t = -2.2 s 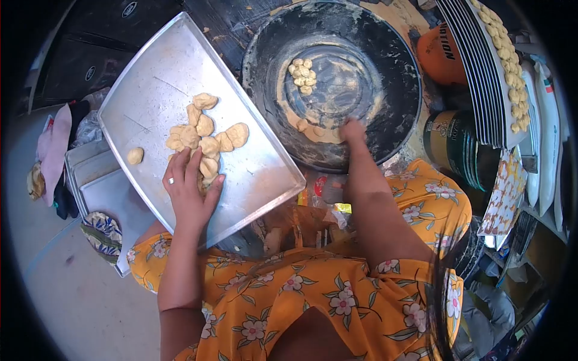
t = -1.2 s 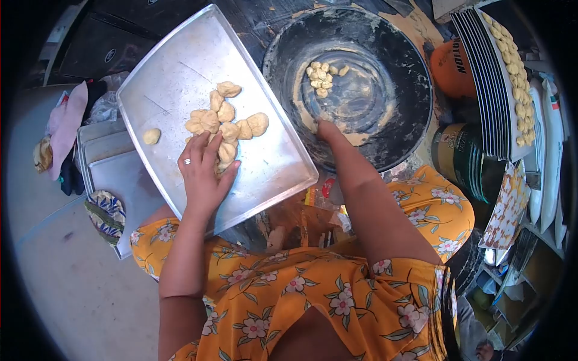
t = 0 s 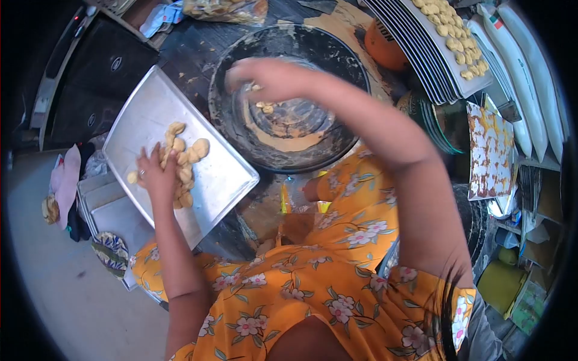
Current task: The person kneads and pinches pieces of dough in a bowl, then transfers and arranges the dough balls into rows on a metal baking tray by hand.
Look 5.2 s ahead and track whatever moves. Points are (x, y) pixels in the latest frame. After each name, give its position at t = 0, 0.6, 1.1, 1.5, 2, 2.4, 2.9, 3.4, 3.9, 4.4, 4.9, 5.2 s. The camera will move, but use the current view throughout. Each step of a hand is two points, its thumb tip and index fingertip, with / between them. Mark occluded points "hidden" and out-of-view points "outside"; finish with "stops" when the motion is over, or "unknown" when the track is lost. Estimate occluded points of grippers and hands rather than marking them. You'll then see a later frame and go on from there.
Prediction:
handful of dough pieces: (265, 105) (265, 105) (265, 105) (265, 105) (260, 95) (263, 135) (246, 109) (252, 103) (278, 138) (273, 118) (280, 117) (264, 110)
left hand: (174, 153)/(158, 144) (229, 122)/(223, 106) (191, 168)/(186, 150) (177, 181)/(166, 159) (175, 189)/(167, 170) (172, 196)/(166, 176) (178, 198)/(174, 178) (174, 196)/(171, 178) (177, 206)/(173, 186) (177, 209)/(172, 190) (180, 204)/(176, 186) (184, 198)/(178, 178)
right hand: (246, 98)/(234, 88) (372, 104)/(373, 100) (322, 80)/(323, 74) (282, 148)/(292, 142) (261, 106)/(264, 87) (281, 116)/(292, 121) (245, 102)/(250, 105) (249, 94)/(252, 84) (273, 139)/(275, 138) (271, 113)/(274, 109) (285, 112)/(283, 111) (266, 104)/(259, 96)

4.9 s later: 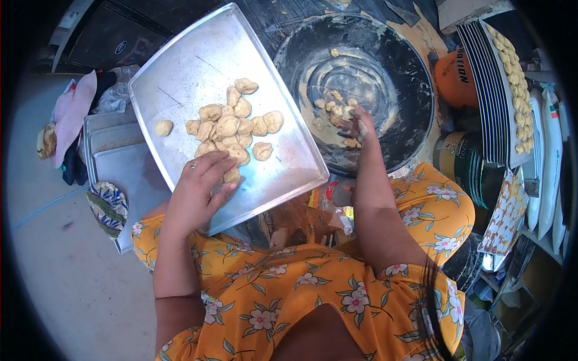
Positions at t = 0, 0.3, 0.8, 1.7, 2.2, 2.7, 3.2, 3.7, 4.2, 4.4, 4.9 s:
lump of dough: hidden hidden (258, 161) (307, 111) (322, 97) (244, 183) (253, 252) (323, 245) (355, 242) (358, 239) (336, 222)
handful of dough pieces: (340, 110) (343, 103) hidden hidden hidden hidden hidden (363, 156) stops
left hand: (232, 187)/(233, 162) (243, 182)/(243, 155) (264, 168)/(256, 146) (258, 181)/(270, 137) (262, 177)/(271, 155) (231, 192)/(229, 166) (247, 260)/(236, 246) (310, 241)/(305, 227) (349, 245)/(351, 224) (359, 239)/(360, 221) (334, 223)/(339, 207)
right hand: (351, 109)/(348, 106) (355, 100)/(348, 88) (302, 127)/(302, 104) (319, 123)/(321, 119) (325, 95)/(325, 90) (255, 193)/(263, 171) (265, 272)/(266, 258) (331, 262)/(338, 247) (502, 226)/(507, 223) (488, 237)/(490, 235) (514, 232)/(513, 219)

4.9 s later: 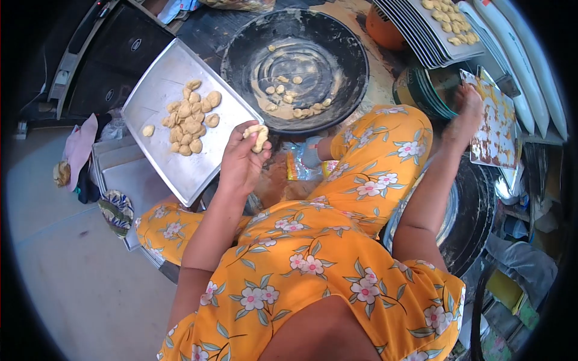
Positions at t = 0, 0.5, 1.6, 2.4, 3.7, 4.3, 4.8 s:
handful of dough pieces: (296, 104) hidden (268, 101) (267, 101) (300, 118) (271, 103) (272, 109)
left hand: (254, 135)/(256, 124) (242, 141)/(241, 121) (202, 127)/(203, 121) (205, 131)/(206, 124) (203, 136)/(204, 129) (177, 154)/(177, 145) (163, 149)/(164, 142)
right hand: (470, 93)/(464, 85) (245, 108)/(241, 103) (282, 102)/(281, 92) (280, 73)/(286, 77) (293, 108)/(301, 115) (282, 87)/(290, 86) (292, 72)/(291, 73)

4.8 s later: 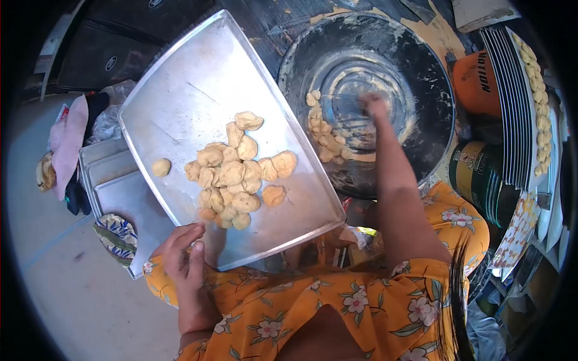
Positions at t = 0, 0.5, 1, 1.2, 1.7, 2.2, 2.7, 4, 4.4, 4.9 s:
round dough ball: (161, 167) (161, 167) (161, 167) (161, 167) (161, 167) (161, 167) (161, 167) (161, 167) (161, 167) (178, 172)
handful of dough pieces: (323, 134) (327, 137) (350, 140) (359, 143) (349, 144) (356, 151) (350, 151) (232, 145) (220, 172) (220, 172)
left hand: (198, 243)/(198, 230) (198, 252)/(196, 239) (207, 266)/(205, 254) (208, 260)/(206, 248) (217, 256)/(214, 243) (223, 259)/(220, 245) (231, 264)/(230, 250) (181, 231)/(156, 181) (227, 212)/(211, 184) (183, 180)/(175, 168)
right hand: (361, 97)/(359, 97) (324, 144)/(327, 130) (347, 162)/(357, 137) (361, 143)/(368, 129) (344, 145)/(346, 131) (361, 161)/(363, 149) (354, 170)/(347, 152) (228, 223)/(203, 185) (382, 111)/(384, 105) (351, 140)/(354, 133)

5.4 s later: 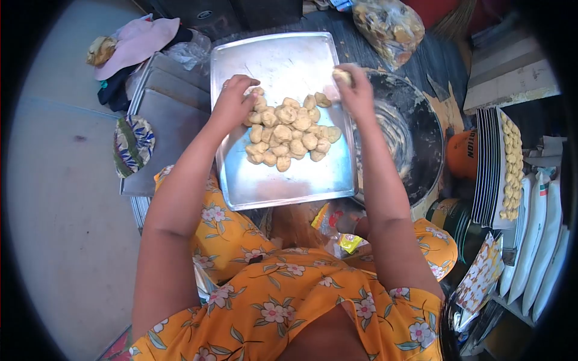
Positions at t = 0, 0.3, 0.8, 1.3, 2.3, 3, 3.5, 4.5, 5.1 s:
dough ball: hidden hidden (237, 51) (253, 47) stops
dough ball: hidden hidden (250, 55) (271, 45) stops
dough ball: hidden (241, 101) (241, 101) (241, 101) (241, 101) (243, 101) (242, 87) (240, 60) (240, 60)
dough ball: hidden hidden (264, 102) (264, 102) (264, 102) (280, 70) (259, 60) hidden hidden
left hand: (255, 98)/(258, 86) (252, 102)/(256, 91) (235, 53)/(235, 46) (252, 53)/(254, 41) (260, 51)/(263, 35) (234, 109)/(244, 93) (248, 63)/(253, 52) (286, 70)/(291, 58) (288, 58)/(292, 55)
right hand: (335, 79)/(338, 68) (285, 123)/(275, 107) (259, 61)/(256, 48) (286, 58)/(287, 40) (300, 49)/(299, 33) (274, 78)/(275, 64) (250, 121)/(242, 107) (311, 65)/(311, 53) (314, 80)/(319, 71)

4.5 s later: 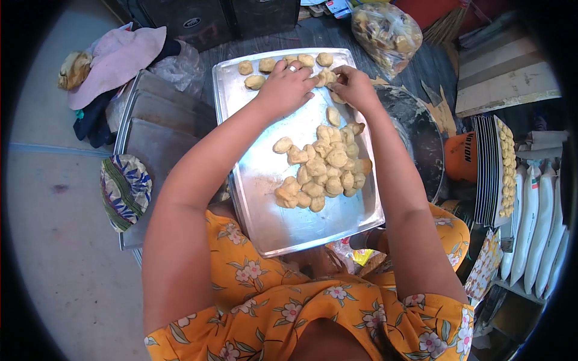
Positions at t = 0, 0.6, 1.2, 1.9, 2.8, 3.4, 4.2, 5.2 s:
dough ball: (283, 144) (283, 144) (253, 99) hidden (254, 99) stops
dough ball: hidden hidden (280, 148) (293, 99) (287, 99) (283, 100) hidden hidden
left hand: (309, 94)/(315, 80) (312, 81)/(316, 76) (257, 107)/(255, 93) (284, 105)/(287, 95) (316, 94)/(317, 93) (291, 154)/(296, 133) (286, 123)/(284, 109) (308, 121)/(318, 107)
right hand: (334, 87)/(333, 73) (340, 106)/(344, 95) (285, 154)/(276, 139) (296, 105)/(299, 88) (339, 95)/(343, 90) (324, 142)/(323, 130) (306, 123)/(318, 109) (340, 115)/(338, 101)

